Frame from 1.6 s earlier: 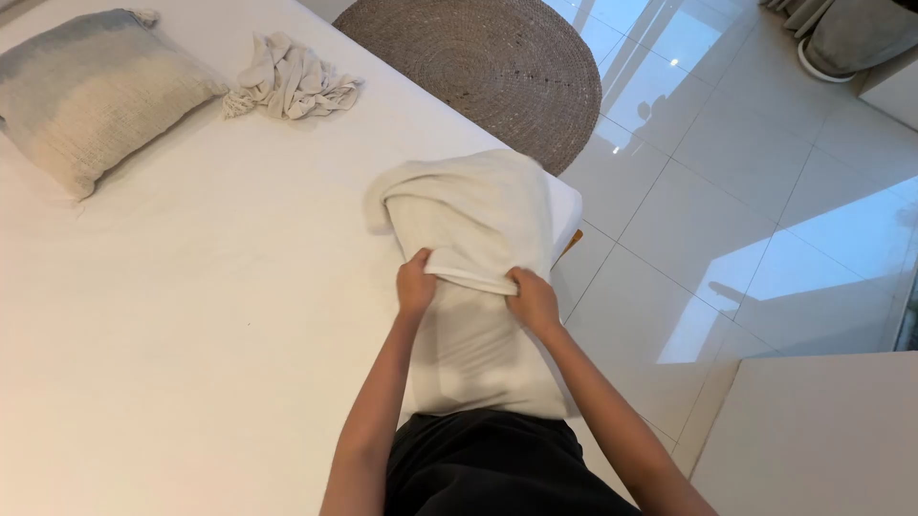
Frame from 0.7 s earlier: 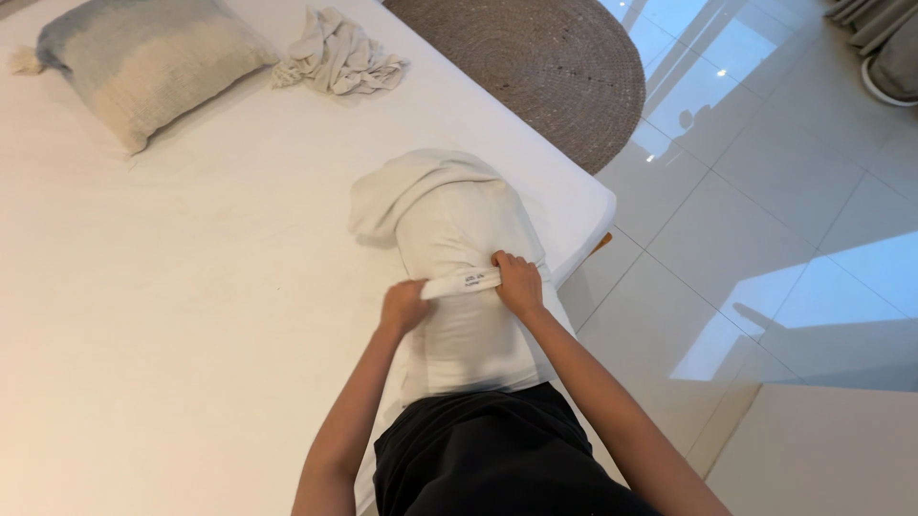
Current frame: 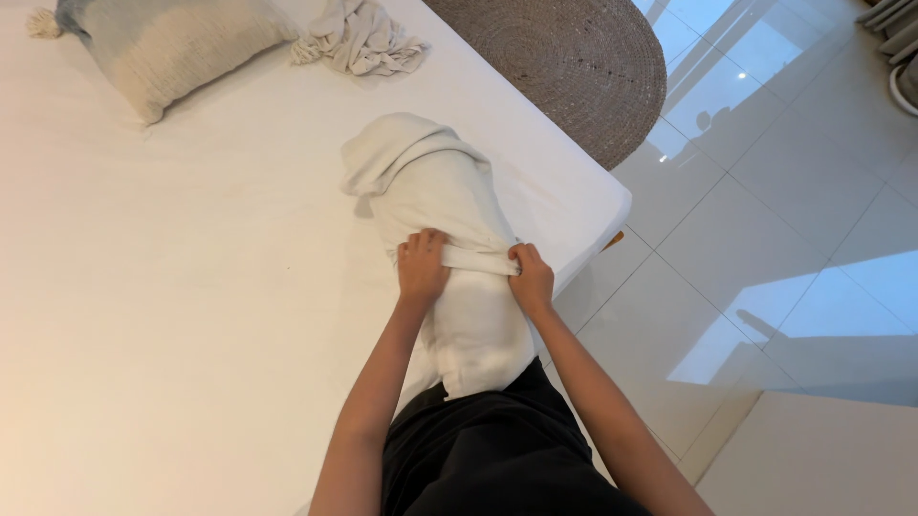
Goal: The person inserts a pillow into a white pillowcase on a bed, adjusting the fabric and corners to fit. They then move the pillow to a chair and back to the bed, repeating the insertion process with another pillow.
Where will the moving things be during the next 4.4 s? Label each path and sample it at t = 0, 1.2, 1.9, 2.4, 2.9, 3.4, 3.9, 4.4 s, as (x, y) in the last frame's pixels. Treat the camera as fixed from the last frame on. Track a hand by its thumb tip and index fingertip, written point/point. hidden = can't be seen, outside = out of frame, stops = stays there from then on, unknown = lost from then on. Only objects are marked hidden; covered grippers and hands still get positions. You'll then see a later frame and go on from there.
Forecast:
white pillow: (476, 318) (529, 293) (556, 249) (597, 228) (599, 224) (585, 212) (582, 212) (580, 218)
off-white pillowcase: (433, 193) (445, 203) (465, 189) (473, 191) (467, 184) (468, 189) (454, 190) (452, 195)
left hand: (440, 263)/(444, 243) (513, 238)/(517, 222) (504, 260)/(500, 246) (470, 171)/(473, 120) (434, 94)/(399, 77) (441, 141)/(429, 157) (477, 204)/(461, 219) (469, 210)/(451, 195)
right hand: (513, 264)/(511, 260) (537, 239)/(541, 216) (571, 185)/(575, 163) (521, 193)/(543, 210) (542, 220)/(554, 222) (498, 201)/(509, 155) (498, 195)/(482, 154) (469, 185)/(468, 184)

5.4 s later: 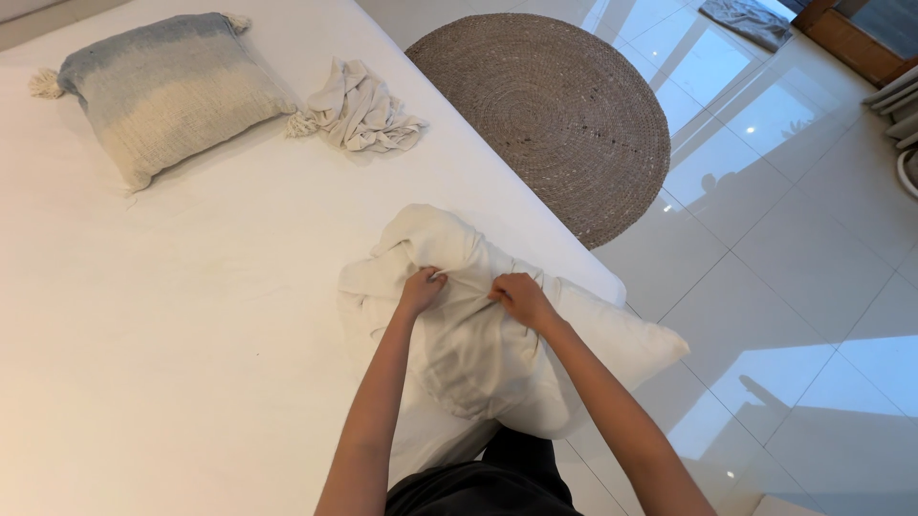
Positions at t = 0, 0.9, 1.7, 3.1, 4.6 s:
white pillow: (581, 341) (598, 349) (582, 323) (478, 405) (464, 412)
off-white pillowcase: (448, 301) (463, 298) (460, 276) (467, 274) (460, 279)
left hand: (448, 273)/(447, 270) (495, 331)/(489, 304) (466, 395)/(449, 353) (489, 330)/(489, 333) (462, 310)/(449, 311)
right hand: (485, 292)/(495, 297) (523, 325)/(531, 315) (502, 305)/(501, 301) (516, 331)/(517, 281) (481, 336)/(485, 341)

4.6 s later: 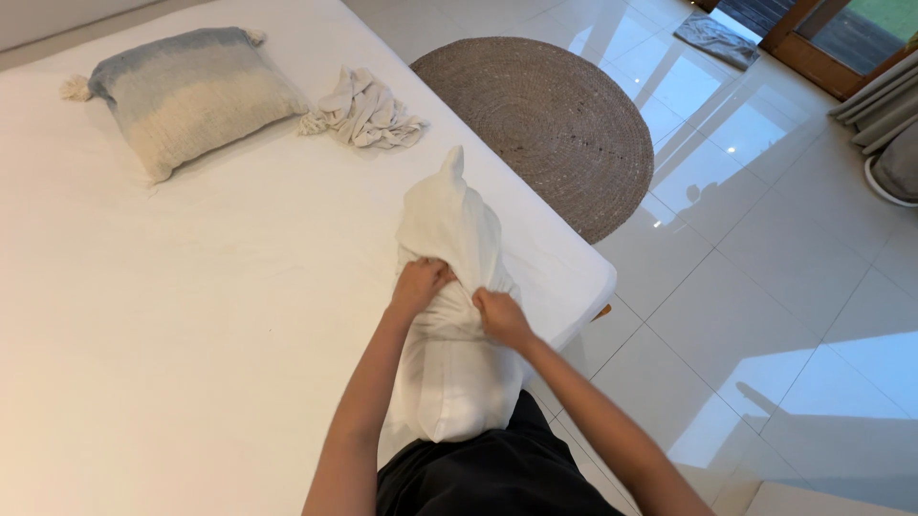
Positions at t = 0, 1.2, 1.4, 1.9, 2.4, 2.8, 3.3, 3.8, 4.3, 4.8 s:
white pillow: (459, 370) (475, 369) (481, 369) (515, 362) (517, 374) (520, 374) (516, 378) (512, 387) (508, 382) (473, 393)
off-white pillowcase: (453, 247) (479, 246) (483, 235) (511, 244) (523, 251) (532, 254) (532, 257) (515, 264) (486, 258) (428, 255)
left hand: (455, 271)/(443, 275) (449, 286)/(450, 290) (487, 285)/(484, 293) (477, 312)/(478, 287) (492, 338)/(491, 318) (498, 322)/(499, 309) (482, 315)/(487, 299) (469, 329)/(470, 299) (471, 328)/(471, 309) (499, 292)/(506, 292)
right hand: (474, 300)/(477, 307) (472, 312)/(473, 279) (502, 290)/(485, 272) (511, 317)/(517, 277) (526, 326)/(530, 319) (527, 328)/(530, 292) (513, 339)/(518, 328) (515, 354)/(515, 343) (485, 337)/(500, 302) (491, 287)/(504, 260)

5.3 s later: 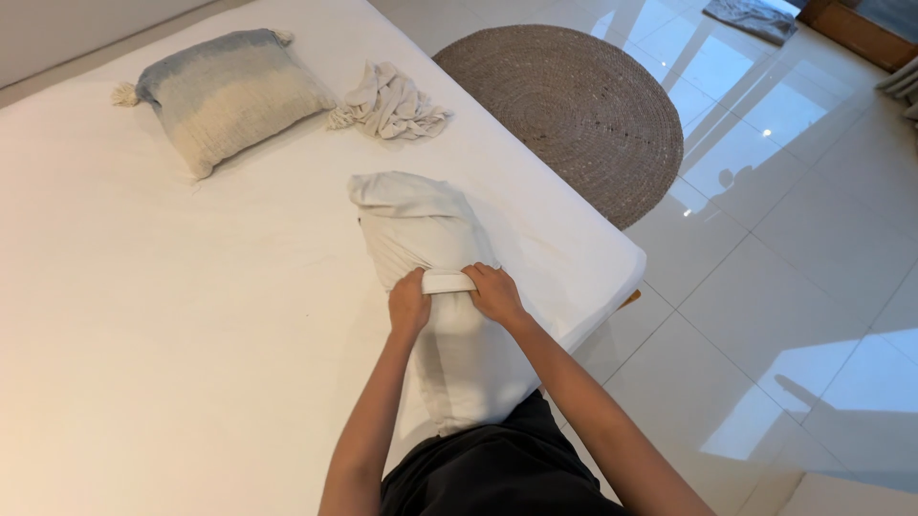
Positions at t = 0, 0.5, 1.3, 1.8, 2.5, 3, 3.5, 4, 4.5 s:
white pillow: (470, 344) (513, 325) (520, 329) (523, 344) (524, 355) (545, 334) (569, 345) (565, 338) (576, 341)
off-white pillowcase: (426, 236) (471, 201) (497, 210) (487, 213) (485, 215) (492, 220) (532, 227) (529, 229) (535, 224)
left hand: (419, 287)/(425, 279) (519, 247)/(536, 227) (510, 293)/(513, 270) (519, 306)/(517, 281) (507, 304)/(515, 281) (519, 286)/(520, 269) (545, 321)/(554, 301) (540, 321)/(538, 308) (531, 311)/(541, 302)
right hand: (470, 283)/(463, 276) (523, 251)/(519, 212) (554, 287)/(529, 265) (528, 277)/(519, 270) (515, 291)/(515, 270) (565, 283)/(554, 261) (600, 304)/(599, 270) (592, 287)/(590, 260) (552, 292)/(540, 276)

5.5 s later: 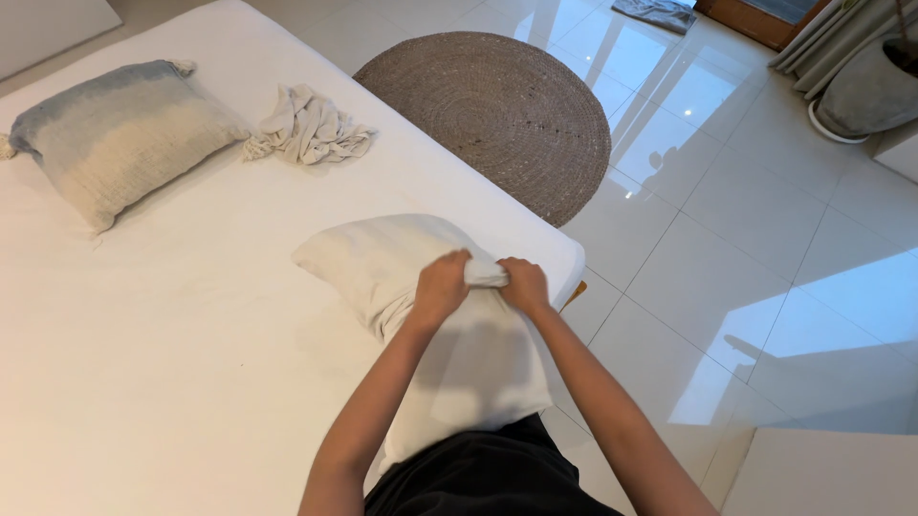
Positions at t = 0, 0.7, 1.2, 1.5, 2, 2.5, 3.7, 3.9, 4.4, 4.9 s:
white pillow: (473, 351) (462, 382) (477, 390) (465, 383) (453, 383) (428, 378) (471, 378) (478, 378) (491, 372) (486, 359)
off-white pillowcase: (402, 265) (413, 281) (415, 286) (417, 275) (407, 246) (376, 258) (430, 242) (435, 244) (456, 236) (458, 228)
left hand: (463, 282)/(468, 258) (407, 345)/(406, 340) (408, 357)/(400, 343) (430, 326)/(431, 323) (470, 312)/(478, 306) (411, 333)/(393, 303) (458, 338)/(474, 309) (473, 310)/(476, 313) (513, 318)/(527, 303) (468, 284)/(483, 277)
right hand: (500, 283)/(495, 266) (466, 332)/(450, 317) (426, 396)/(437, 343) (451, 331)/(443, 311) (501, 323)/(503, 315) (470, 328)/(468, 323) (506, 329)/(500, 323) (508, 341)/(500, 336) (511, 345)/(539, 292) (508, 328)/(522, 287)

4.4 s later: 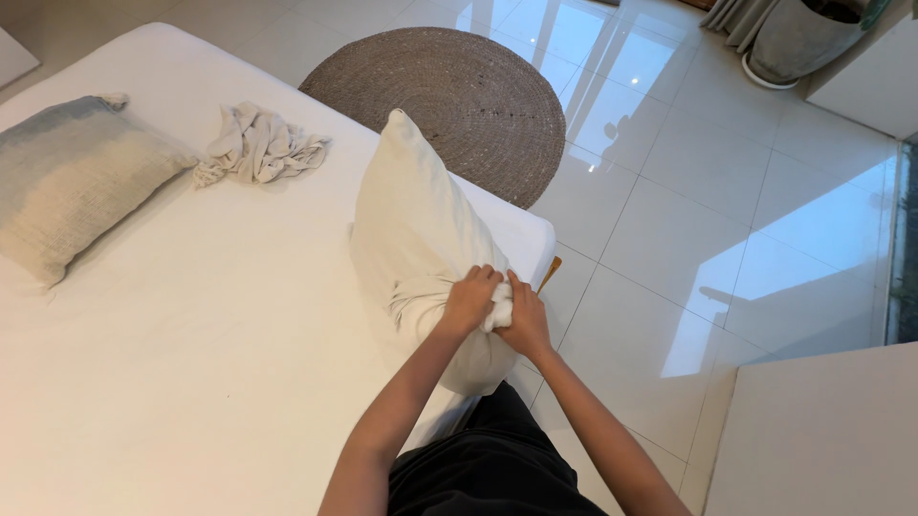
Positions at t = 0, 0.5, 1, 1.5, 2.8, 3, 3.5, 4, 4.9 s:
white pillow: (473, 355) (467, 343) (455, 339) (462, 344) (480, 341) (479, 349) (476, 362) (482, 358) (473, 371)
off-white pillowcase: (419, 229) (419, 221) (422, 214) (433, 219) (453, 229) (459, 231) (461, 243) (468, 245) (463, 254)
left hand: (488, 300)/(499, 283) (438, 274)/(451, 265) (480, 254)/(491, 247) (497, 289)/(505, 280) (519, 276)/(516, 273) (499, 300)/(504, 295) (446, 340)/(439, 337) (434, 324)/(427, 299) (429, 363)/(428, 342)
right hand: (488, 326)/(507, 270) (483, 310)/(491, 268) (462, 291)/(489, 242) (499, 277)/(510, 275) (524, 324)/(529, 315) (528, 323)/(537, 307) (524, 332)/(520, 319) (542, 339)/(545, 340) (506, 360)/(505, 306)

